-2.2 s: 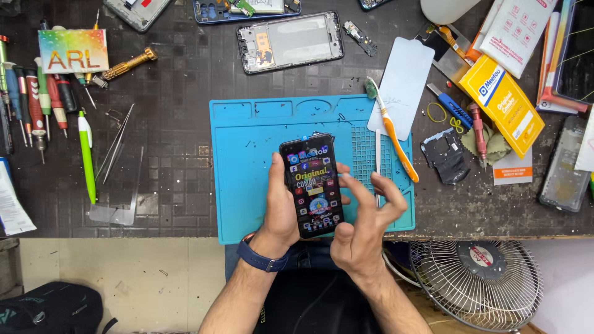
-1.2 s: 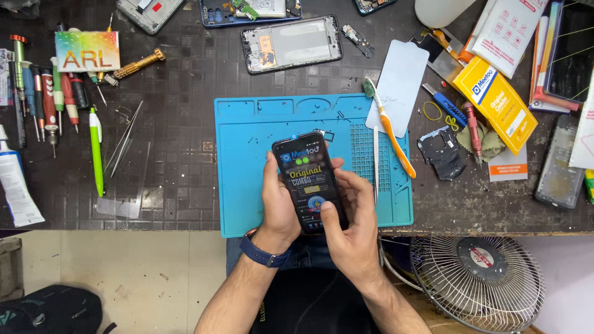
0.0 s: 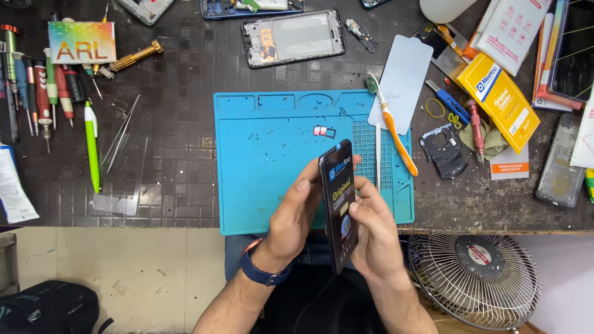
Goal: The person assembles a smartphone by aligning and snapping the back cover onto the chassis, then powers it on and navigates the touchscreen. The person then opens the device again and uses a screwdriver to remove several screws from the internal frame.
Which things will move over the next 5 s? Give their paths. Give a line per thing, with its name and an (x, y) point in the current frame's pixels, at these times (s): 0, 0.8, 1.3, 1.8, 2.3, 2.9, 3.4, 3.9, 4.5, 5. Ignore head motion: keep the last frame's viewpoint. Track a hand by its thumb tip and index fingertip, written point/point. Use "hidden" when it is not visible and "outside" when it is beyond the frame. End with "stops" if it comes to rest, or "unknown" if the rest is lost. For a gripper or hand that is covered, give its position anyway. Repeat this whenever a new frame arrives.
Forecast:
black smartphone: (339, 204) (323, 216) (315, 194) stops
pink-red metal screwdriver: (477, 129) (477, 129) (477, 129) (477, 129) (477, 129) (491, 133) (553, 109) (440, 125) (410, 135) (361, 156)
olive green cloth: (485, 139) (485, 139) (485, 139) (485, 139) (485, 139) (420, 136) (376, 133) (401, 128) (473, 95) (473, 95)
left hand: (303, 178)/(345, 153) (218, 199)/(222, 178) (250, 187)/(246, 176) (272, 191)/(264, 174) (277, 190)/(271, 176) stops
right hand: (354, 203)/(342, 182) (333, 230)/(335, 228) (319, 220)/(313, 211) (326, 229)/(311, 211) (435, 153)/(445, 138) (490, 145)/(496, 141) (514, 115)/(523, 107) (425, 123)/(431, 121) (393, 134)/(405, 126) (348, 155)/(352, 145)

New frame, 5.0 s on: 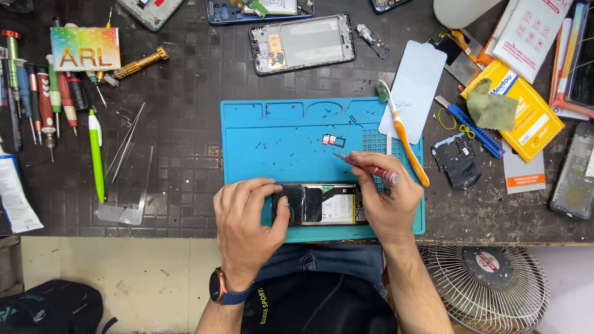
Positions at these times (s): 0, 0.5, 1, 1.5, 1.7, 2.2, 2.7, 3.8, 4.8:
black smartphone: (319, 204) (319, 203) (316, 202) (316, 202) (316, 202) (313, 209) (312, 203) (307, 204) (315, 200)
pink-red metal screwdriver: (369, 168) (377, 168) (340, 170) (339, 170) (339, 173) hidden hidden hidden (366, 150)
left hand: (282, 199)/(276, 189) (280, 199)/(276, 188) (284, 204)/(291, 181) (284, 204)/(293, 181) (283, 206)/(296, 182) (284, 203)/(288, 186) (282, 203)/(290, 180) stops
right hand: (356, 164)/(360, 154) (362, 166)/(369, 155) (330, 174)/(360, 142) (329, 174)/(355, 147) (325, 181)/(355, 148) (297, 199)/(293, 179) (310, 184)/(321, 171) (309, 192)/(292, 170) (349, 153)/(389, 132)

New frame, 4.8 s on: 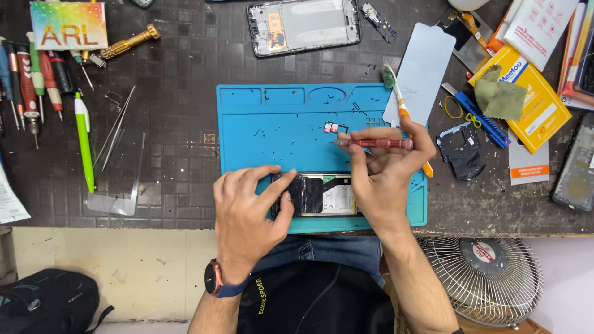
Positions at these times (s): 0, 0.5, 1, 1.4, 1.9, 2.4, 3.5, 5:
black smartphone: (318, 194) (317, 196) (318, 198) (318, 197) (318, 198) (318, 198) (297, 187) (287, 194)
pink-red metal screwdriver: (376, 143) (350, 191) (348, 192) (346, 192) (347, 192) (346, 191) hidden hidden
right hand: (354, 145)/(398, 124) (328, 197)/(364, 177) (326, 198)/(359, 183) (326, 199)/(359, 182) (326, 198)/(358, 183) (325, 198)/(358, 172) (308, 214)/(296, 196) (311, 201)/(306, 178)

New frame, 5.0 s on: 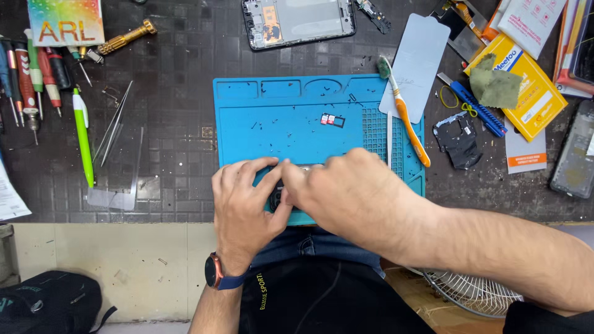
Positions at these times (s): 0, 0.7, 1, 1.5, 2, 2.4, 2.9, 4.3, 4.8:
black smartphone: (286, 186) (314, 191) (316, 190) (315, 190) (318, 190) (318, 190) (320, 189) hidden (330, 174)
pink-red metal screwdriver: hidden (323, 149) (303, 144) (335, 143) (317, 164) (317, 165) hidden hidden hidden
left hand: (286, 191)/(284, 165) (286, 191)/(284, 164) (286, 191)/(284, 163) (284, 191)/(282, 162) (259, 192)/(270, 165) (259, 193)/(271, 167) (272, 192)/(273, 167) (258, 192)/(263, 167) (255, 181)/(258, 163)
right hand: (309, 191)/(304, 168) (304, 160)/(336, 128) (290, 157)/(310, 124) (312, 159)/(351, 116) (301, 178)/(328, 137) (301, 180)/(326, 140) (284, 218)/(275, 206) (293, 189)/(298, 176) (296, 201)/(279, 181)

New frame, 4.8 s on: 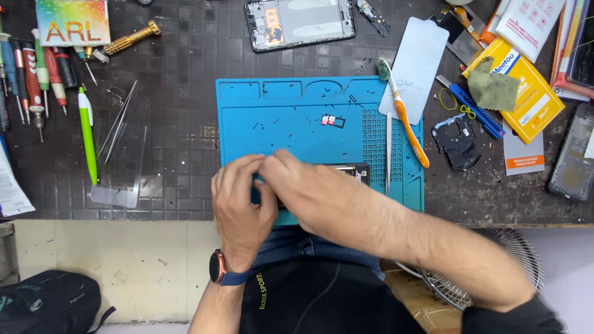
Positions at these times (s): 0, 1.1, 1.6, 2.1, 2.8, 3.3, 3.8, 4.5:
black smartphone: (332, 174) (330, 185) (330, 185) (330, 185) (322, 187) stops
pink-red metal screwdriver: hidden (407, 239) (403, 246) (404, 249) (427, 183) (417, 170) (409, 173) (411, 175)
left hand: (258, 180)/(261, 163) (285, 188)/(300, 203) (320, 206)/(345, 217) (327, 207)/(349, 214) (283, 189)/(269, 165) (272, 170)/(266, 162) stops
right hand: (299, 200)/(282, 179) (374, 234)/(455, 228) (366, 225)/(442, 256) (366, 230)/(445, 262) (400, 181)/(486, 178) (391, 171)/(456, 157) (386, 173)/(439, 161) (389, 173)/(437, 165)

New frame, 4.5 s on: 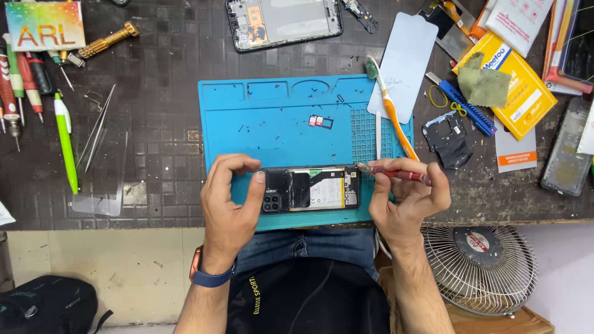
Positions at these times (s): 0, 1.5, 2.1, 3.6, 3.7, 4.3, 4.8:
pink-red metal screwdriver: (399, 174) hidden hidden (374, 175) (377, 176) (410, 246) (405, 244)
left hand: (260, 173)/(253, 164) (259, 173)/(252, 162) (256, 176)/(249, 165) (275, 148)/(267, 149) (280, 148)/(268, 147) (318, 200)/(334, 219) (319, 202)/(331, 219)
right hand: (378, 172)/(425, 164) (363, 172)/(395, 161) (364, 176)/(386, 161) (365, 183)/(392, 169) (366, 180)/(394, 164) (371, 234)/(462, 252) (365, 230)/(445, 245)

